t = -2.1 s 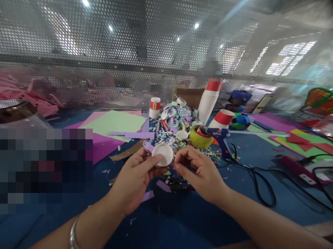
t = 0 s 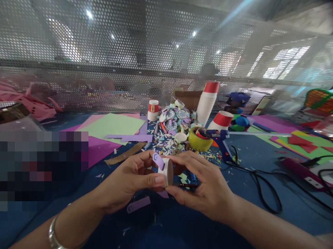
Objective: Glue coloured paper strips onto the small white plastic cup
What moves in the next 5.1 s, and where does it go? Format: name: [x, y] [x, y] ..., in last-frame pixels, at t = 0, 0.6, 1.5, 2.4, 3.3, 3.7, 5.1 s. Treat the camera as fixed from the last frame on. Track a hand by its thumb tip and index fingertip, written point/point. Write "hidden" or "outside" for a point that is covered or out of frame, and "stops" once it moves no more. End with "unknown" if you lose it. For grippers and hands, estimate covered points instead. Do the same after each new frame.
small white cup with purple strips: [166, 172] [160, 156] [164, 159] [162, 162] [170, 180] [165, 163] [167, 177]
left hand: [167, 176]/[166, 167] [153, 152]/[162, 153] [164, 158]/[167, 153] [161, 163]/[158, 165] [169, 177]/[168, 184] [169, 172]/[176, 166] [173, 197]/[175, 172]
right hand: [168, 187]/[168, 162] [174, 169]/[170, 150] [174, 168]/[172, 151] [174, 169]/[171, 159] [176, 167]/[176, 168] [172, 173]/[171, 160] [175, 193]/[179, 201]

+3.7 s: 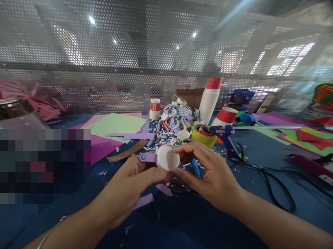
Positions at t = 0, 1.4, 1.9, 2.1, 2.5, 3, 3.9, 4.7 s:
small white cup with purple strips: [168, 158] [170, 171] [175, 180] [178, 183] [180, 184] [177, 176] [161, 159] [161, 153]
left hand: [172, 166]/[179, 160] [176, 192]/[179, 166] [179, 201]/[181, 178] [183, 204]/[182, 179] [183, 206]/[186, 174] [180, 196]/[183, 170] [162, 174]/[165, 146] [157, 157]/[165, 146]
right hand: [175, 168]/[174, 155] [179, 187]/[183, 195] [184, 166]/[179, 169] [184, 168]/[180, 172] [185, 169]/[180, 173] [182, 169]/[176, 164] [178, 162]/[181, 165] [178, 162]/[181, 160]

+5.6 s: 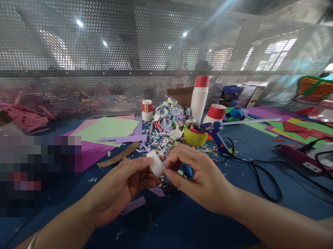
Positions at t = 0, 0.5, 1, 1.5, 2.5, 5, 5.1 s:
small white cup with purple strips: [156, 164] [155, 161] [147, 155] [151, 157] [141, 156] [143, 155] [144, 156]
blue hot glue gun: [214, 131] [214, 131] [214, 131] [214, 131] [214, 131] hidden [207, 141]
left hand: [152, 160]/[159, 160] [155, 160]/[161, 157] [148, 152]/[153, 150] [154, 156]/[157, 154] [147, 155]/[143, 147] [147, 152]/[149, 156] [148, 153]/[151, 156]
right hand: [169, 172]/[169, 176] [167, 170]/[164, 174] [162, 168]/[165, 166] [163, 166]/[170, 175] [168, 165]/[165, 168] unknown

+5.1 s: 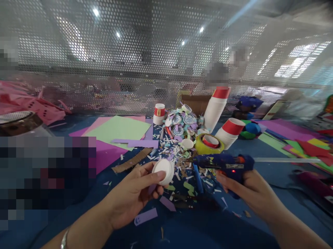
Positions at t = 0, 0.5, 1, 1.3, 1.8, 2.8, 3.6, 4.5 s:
small white cup with purple strips: [163, 172] [167, 176] [168, 177] [168, 177] [168, 178] [163, 169] [166, 171] [165, 166]
blue hot glue gun: [228, 164] [225, 171] [226, 174] [226, 174] [226, 174] [228, 177] [222, 180] [220, 179]
left hand: [169, 172]/[168, 170] [172, 176]/[173, 174] [173, 175]/[176, 173] [173, 176]/[175, 174] [173, 177]/[174, 174] [161, 161]/[166, 166] [164, 165]/[169, 173] [162, 161]/[165, 164]
right hand: [215, 174]/[225, 190] [212, 181]/[211, 189] [212, 182]/[211, 190] [214, 183]/[211, 190] [215, 182]/[218, 194] [213, 183]/[214, 195] [214, 186]/[209, 184] [215, 179]/[212, 182]

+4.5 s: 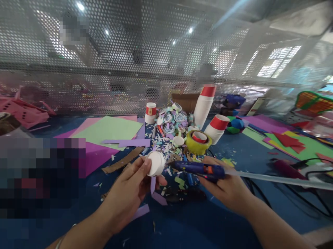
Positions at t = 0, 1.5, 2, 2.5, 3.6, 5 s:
small white cup with purple strips: [156, 163] [149, 162] [149, 162] [153, 165] [161, 185] [161, 185]
blue hot glue gun: [205, 171] [215, 144] stops
short light green paper strip: [180, 181] [180, 181] hidden hidden [161, 193] [163, 194]
left hand: [152, 159]/[156, 162] [147, 157]/[150, 161] [148, 157]/[149, 163] [151, 164]/[152, 170] [165, 177]/[160, 189] [165, 174]/[160, 189]
right hand: [202, 172]/[200, 175] [263, 147]/[289, 134] [181, 179]/[178, 177] [179, 176]/[175, 180] [176, 201]/[165, 204] [177, 200]/[165, 201]

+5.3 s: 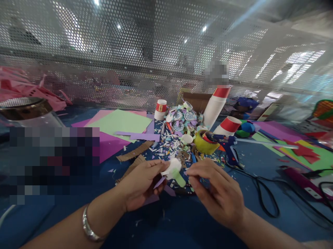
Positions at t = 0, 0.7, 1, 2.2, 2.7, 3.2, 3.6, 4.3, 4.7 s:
small white cup with purple strips: [172, 168] [170, 167] [171, 171] [174, 177] [175, 179] [177, 166] [162, 145] [175, 166] [174, 165]
blue hot glue gun: [226, 143] [226, 143] [226, 143] [226, 143] [226, 143] [226, 143] [226, 143] [227, 141] [239, 151]
short light green paper strip: [179, 179] [172, 180] [171, 184] [174, 192] hidden hidden hidden hidden hidden
left hand: [174, 160]/[168, 173] [172, 157]/[169, 169] [175, 159]/[173, 171] [178, 164]/[180, 174] [177, 167]/[180, 166] [180, 172]/[177, 165] [161, 148]/[158, 143] [172, 161]/[170, 159] [174, 164]/[172, 156]
right hand: [194, 180]/[187, 176] [188, 172]/[189, 174] [187, 176]/[190, 177] [184, 180]/[186, 179] [183, 178]/[182, 176] [186, 165]/[185, 166] [228, 147]/[228, 148] [220, 147]/[223, 151] [224, 159]/[226, 169]

